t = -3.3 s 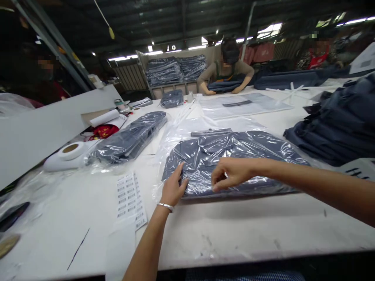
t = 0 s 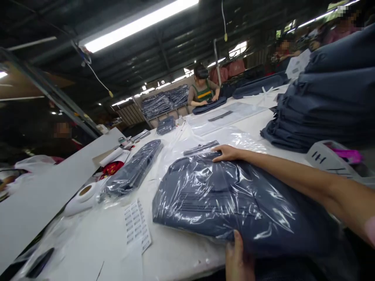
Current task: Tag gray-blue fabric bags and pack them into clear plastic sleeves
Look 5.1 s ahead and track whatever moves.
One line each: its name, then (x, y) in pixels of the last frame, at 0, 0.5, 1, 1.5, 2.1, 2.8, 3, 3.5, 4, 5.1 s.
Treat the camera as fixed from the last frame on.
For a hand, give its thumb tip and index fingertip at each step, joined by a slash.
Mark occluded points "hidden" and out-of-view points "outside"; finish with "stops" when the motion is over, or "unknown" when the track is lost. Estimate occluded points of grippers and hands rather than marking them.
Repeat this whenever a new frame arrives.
gray-blue bag in clear plastic sleeve: (237, 205) (223, 191) (217, 192) (204, 194) stops
barcode label sheet: (134, 223) (134, 223) (134, 223) (134, 223) (134, 222) (126, 229) (126, 222) (120, 225) (116, 236) (122, 247)
blank label backing strip: (134, 264) (134, 264) (134, 264) (134, 264) outside outside outside outside outside outside
left hand: (233, 228)/(239, 222) (190, 208)/(190, 195) (183, 213)/(182, 199) (132, 276)/(131, 261) (125, 259)/(129, 251) (122, 261)/(117, 253) (123, 264)/(108, 253) (117, 265)/(102, 256) (113, 266)/(114, 260) outside
right hand: (214, 160)/(211, 153) (246, 197)/(238, 180) (272, 186)/(263, 174) unknown

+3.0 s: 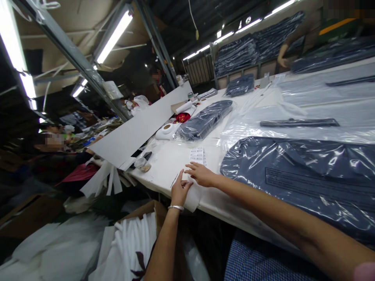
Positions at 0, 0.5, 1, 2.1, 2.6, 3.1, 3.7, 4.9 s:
barcode label sheet: (197, 158) (193, 158) (189, 163) (192, 172) (192, 171) (193, 172) (197, 179) (194, 176)
blank label backing strip: (192, 197) (192, 193) (187, 198) (188, 216) hidden hidden hidden hidden
left hand: (192, 182)/(183, 170) (189, 180)/(181, 169) (187, 179)/(186, 176) (175, 194)/(176, 192) (173, 192)/(174, 189) (197, 180)/(186, 170) (195, 193)/(194, 183) (198, 191)/(198, 184)
right hand: (193, 178)/(185, 175) (187, 177)/(187, 179) (186, 178)/(186, 178) (184, 173)/(185, 173) (184, 178)/(181, 178) (203, 174)/(203, 168) (211, 194)/(208, 182) (202, 190)/(201, 190)

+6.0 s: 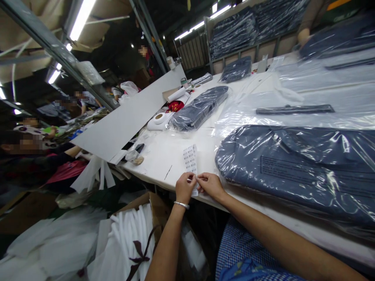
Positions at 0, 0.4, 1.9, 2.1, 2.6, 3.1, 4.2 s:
small barcode sticker: hidden hidden hidden hidden hidden (191, 180) (274, 167)
left hand: (194, 177)/(195, 176) (189, 173)/(189, 175) (191, 176)/(192, 175) (190, 174)/(191, 173) (194, 179)/(194, 176) (193, 178)/(193, 178) (264, 181)/(280, 173)
right hand: (197, 178)/(195, 179) (198, 177)/(197, 178) (195, 170)/(196, 174) (195, 170)/(195, 174) (195, 171)/(195, 174) (196, 171)/(196, 173) (285, 168)/(273, 172)

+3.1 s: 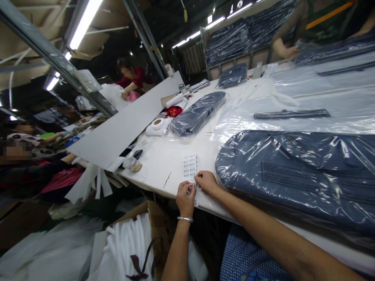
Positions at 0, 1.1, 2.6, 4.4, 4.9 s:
gray-blue bag in clear plastic sleeve: (306, 170) (306, 170) (306, 170) (319, 187) (327, 190)
small barcode sticker: (191, 188) (277, 176) (322, 157) (306, 162) (339, 152)
left hand: (193, 185)/(194, 186) (267, 190)/(283, 182) (314, 152)/(315, 141) (234, 143)/(217, 139) (232, 170)/(234, 172)
right hand: (196, 178)/(196, 181) (288, 177)/(275, 180) (332, 157)/(329, 160) unknown

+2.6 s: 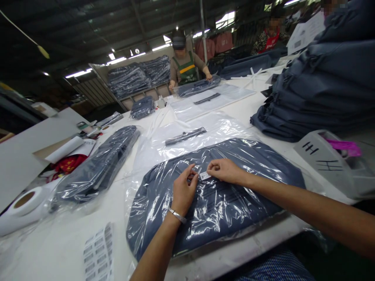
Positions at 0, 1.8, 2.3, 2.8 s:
gray-blue bag in clear plastic sleeve: (214, 195) (224, 187) (222, 197) (81, 165)
left hand: (198, 175)/(196, 165) (143, 192)/(129, 191) (139, 242)/(152, 230) (33, 213)/(50, 210)

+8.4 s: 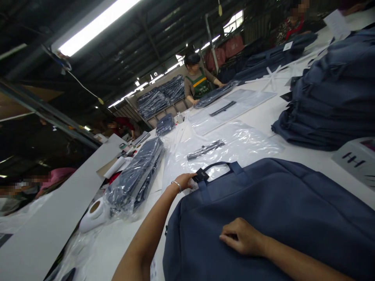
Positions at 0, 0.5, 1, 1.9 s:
gray-blue fabric bag with handles: (261, 222) (271, 230) (272, 235) (275, 240)
black and white hang tags: (199, 177) (205, 190) (215, 212) (208, 213)
left hand: (192, 189)/(197, 175) (188, 186)/(187, 187) (221, 219)/(213, 202) (216, 218)/(211, 206)
right hand: (222, 238)/(226, 243) (222, 237)/(225, 242) (223, 209)/(216, 201) (229, 215)/(230, 216)

